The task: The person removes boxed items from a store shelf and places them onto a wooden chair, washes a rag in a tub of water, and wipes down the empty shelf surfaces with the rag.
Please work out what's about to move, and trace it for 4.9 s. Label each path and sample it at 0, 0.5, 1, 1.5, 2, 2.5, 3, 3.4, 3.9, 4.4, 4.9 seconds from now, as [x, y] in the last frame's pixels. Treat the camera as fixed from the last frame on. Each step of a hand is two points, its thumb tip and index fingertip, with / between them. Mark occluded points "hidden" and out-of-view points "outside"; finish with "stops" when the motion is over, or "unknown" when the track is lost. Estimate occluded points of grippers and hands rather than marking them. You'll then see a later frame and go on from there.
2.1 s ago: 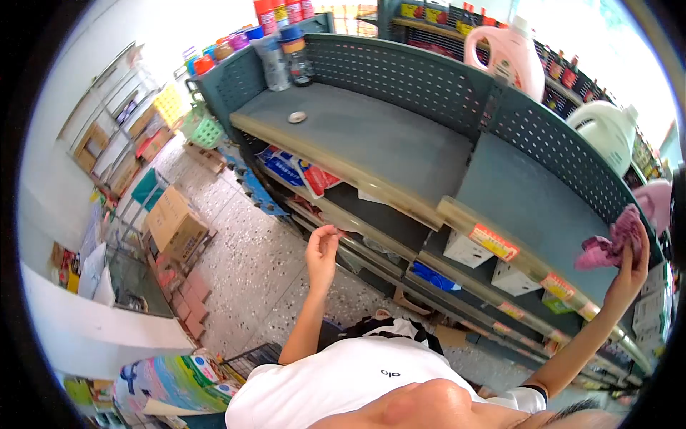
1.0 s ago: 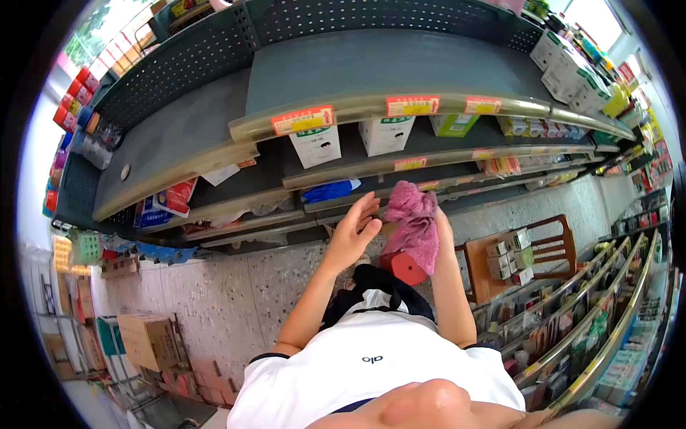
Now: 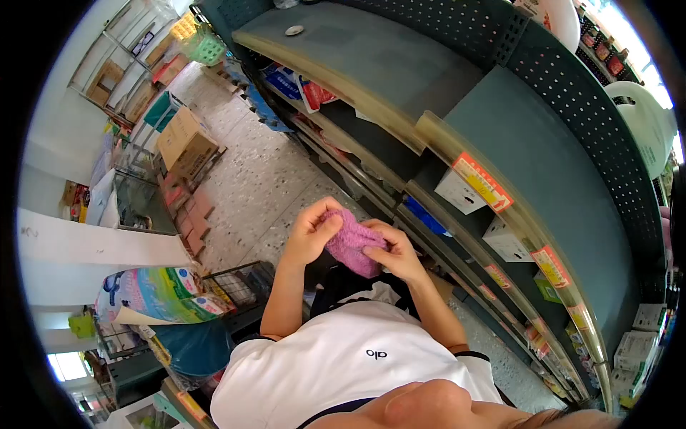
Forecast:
pink rag: [354, 242] [397, 183] [405, 150] [405, 142] [398, 135] [412, 148] [395, 129] [354, 99] [404, 134] [364, 105] [315, 77]
left hand: [341, 215]/[344, 218] [346, 145]/[351, 140] [324, 131]/[334, 130] [325, 131]/[336, 131] [331, 135]/[342, 134] [316, 130]/[326, 128] [272, 92]/[280, 93] [273, 89]/[279, 90] [271, 63]/[279, 63] [241, 35]/[244, 34] [238, 31]/[239, 27]
right hand: [363, 254]/[358, 239] [399, 189]/[413, 172] [392, 147]/[409, 144] [390, 139]/[402, 135] [386, 141]/[398, 129] [403, 153]/[416, 145] [383, 128]/[396, 128] [344, 102]/[352, 96] [392, 138]/[405, 134] [355, 107]/[367, 104] [306, 84]/[312, 73]

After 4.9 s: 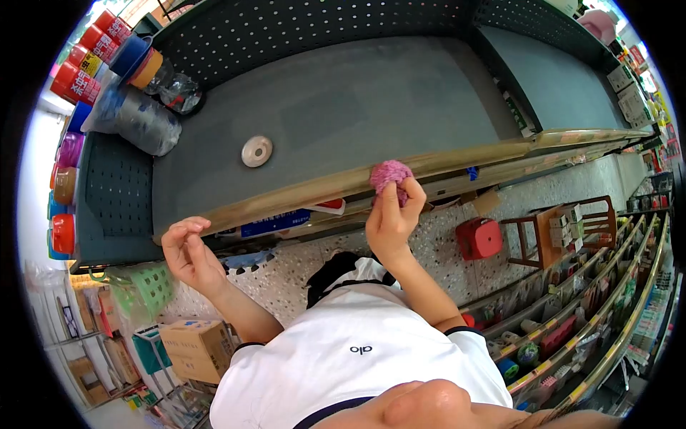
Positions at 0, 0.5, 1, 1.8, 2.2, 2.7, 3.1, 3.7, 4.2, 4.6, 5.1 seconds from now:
pink rag: [390, 177] [460, 161] [479, 158] [329, 195] [383, 181] [439, 165] [351, 183] [252, 211] [327, 191] [332, 191] [229, 217]
left hand: [192, 235]/[185, 228] [199, 225]/[194, 218] [213, 216]/[211, 207] [218, 224]/[213, 212] [216, 226]/[212, 214] [220, 226]/[212, 213] [205, 251]/[193, 236] [196, 271]/[188, 262] [195, 269]/[188, 260] unknown
right hand: [382, 193]/[387, 177] [452, 174]/[462, 161] [473, 167]/[482, 154] [329, 209]/[327, 196] [381, 196]/[383, 181] [430, 181]/[439, 167] [343, 197]/[350, 183] [257, 226]/[249, 213] [326, 206]/[328, 190] [325, 202]/[331, 186] [232, 232]/[224, 219]

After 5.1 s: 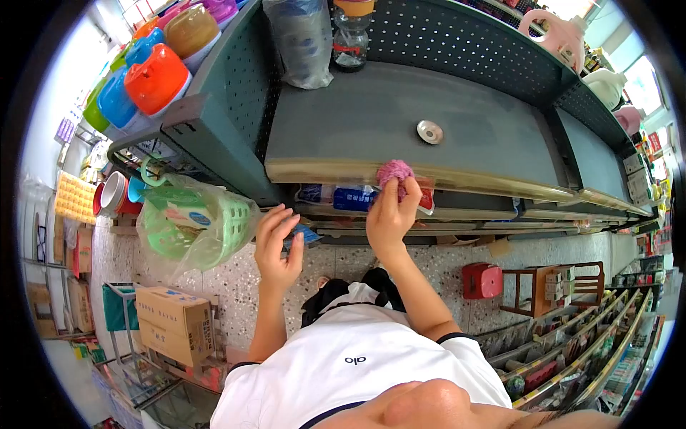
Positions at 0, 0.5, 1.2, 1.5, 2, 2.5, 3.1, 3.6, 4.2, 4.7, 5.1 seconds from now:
pink rag: [393, 175] [388, 176] [433, 178] [360, 172] [277, 169] [288, 185] [380, 189] [451, 199] [449, 259] [477, 237] [487, 245]
left hand: [297, 232]/[295, 218] [298, 241]/[296, 228] [283, 248]/[279, 235] [281, 259]/[278, 246] [275, 273]/[273, 262] unknown
right hand: [386, 190]/[392, 174] [387, 189]/[389, 176] [425, 188]/[435, 176] [352, 187]/[357, 173] [277, 189]/[271, 174] [294, 205]/[284, 189] [377, 205]/[372, 193] [453, 208]/[454, 196] [480, 247]/[475, 226] [487, 258]/[493, 239] [504, 252]/[490, 223]

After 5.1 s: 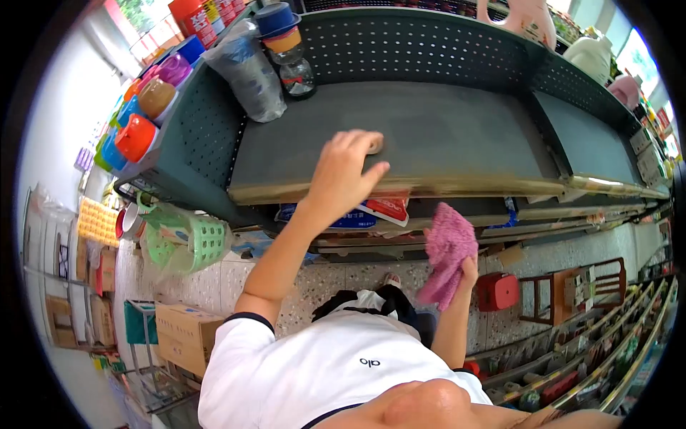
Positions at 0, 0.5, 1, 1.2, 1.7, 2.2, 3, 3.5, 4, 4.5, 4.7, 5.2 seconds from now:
pink rag: [448, 252] [473, 256] [480, 256] [493, 252] [586, 215] [452, 153] [535, 148] [528, 144] [527, 144] [521, 144] [525, 144] [526, 136]
small round metal lid: [374, 145] [345, 120] [303, 124] [289, 126] [258, 132] stops
left hand: [383, 166]/[377, 139] [350, 132]/[339, 109] [264, 128]/[251, 121] [272, 125]/[254, 114] [330, 138]/[324, 130] [460, 144]/[459, 118] [554, 168]/[559, 156] [557, 177]/[558, 173] [560, 179]/[559, 174] [536, 173]/[540, 171] [541, 173]/[546, 169] [555, 160]/[555, 155]
right hand: [465, 259]/[453, 228] [498, 248]/[489, 229] [496, 247]/[491, 228] [513, 244]/[511, 223] [587, 215]/[593, 202] [458, 187]/[461, 146] [593, 193]/[600, 186] [551, 197]/[552, 193] stops

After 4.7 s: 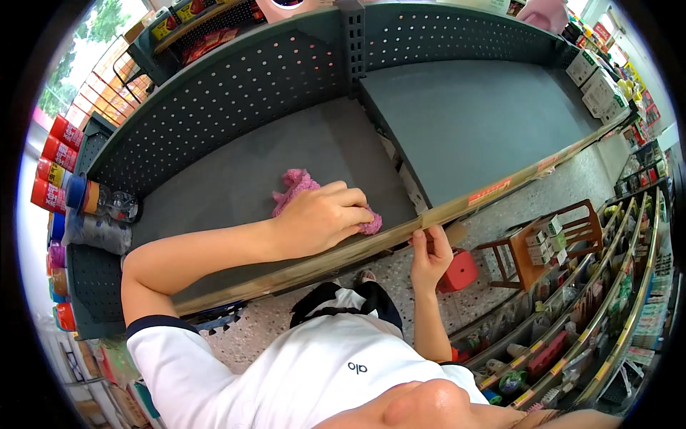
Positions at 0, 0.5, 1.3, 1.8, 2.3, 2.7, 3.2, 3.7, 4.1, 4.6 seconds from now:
pink rag: [316, 201] [330, 176] [301, 201] [322, 175] [327, 163] [306, 177] [334, 138] [335, 153] [357, 191] [337, 174]
left hand: [357, 231]/[367, 221] [398, 186]/[399, 177] [328, 224]/[335, 213] [368, 181]/[372, 170] [375, 159]/[380, 149] [338, 187]/[341, 177] [358, 97]/[350, 90] [388, 142]/[378, 134] [416, 203]/[408, 189] [367, 186]/[373, 175]

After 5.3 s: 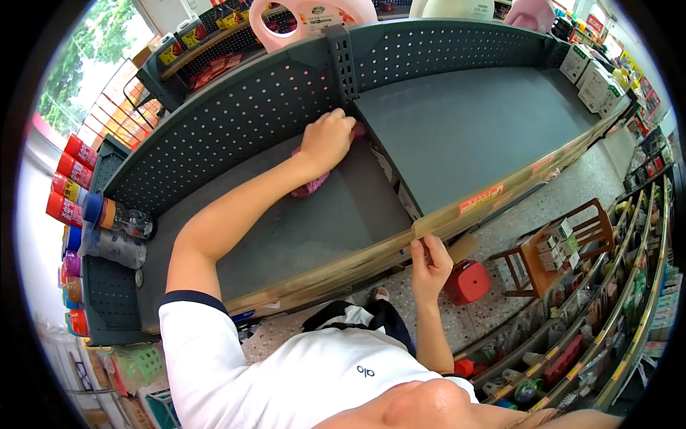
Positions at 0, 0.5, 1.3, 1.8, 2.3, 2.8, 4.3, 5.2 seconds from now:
pink rag: [322, 161] [312, 163] [306, 174] [306, 152] [292, 163] [282, 221] [253, 231] [185, 224]
left hand: [349, 130]/[350, 126] [336, 132]/[334, 129] [337, 155]/[337, 150] [333, 121]/[332, 118] [303, 139]/[301, 137] [297, 203]/[296, 198] [266, 203]/[263, 194] [140, 195]/[167, 164]
right hand: [415, 241]/[420, 233] [415, 241]/[418, 232] [416, 240]/[417, 236] [415, 240]/[417, 233] [415, 242]/[416, 234] [416, 242]/[417, 231] [427, 247]/[429, 233] [198, 234]/[201, 198]

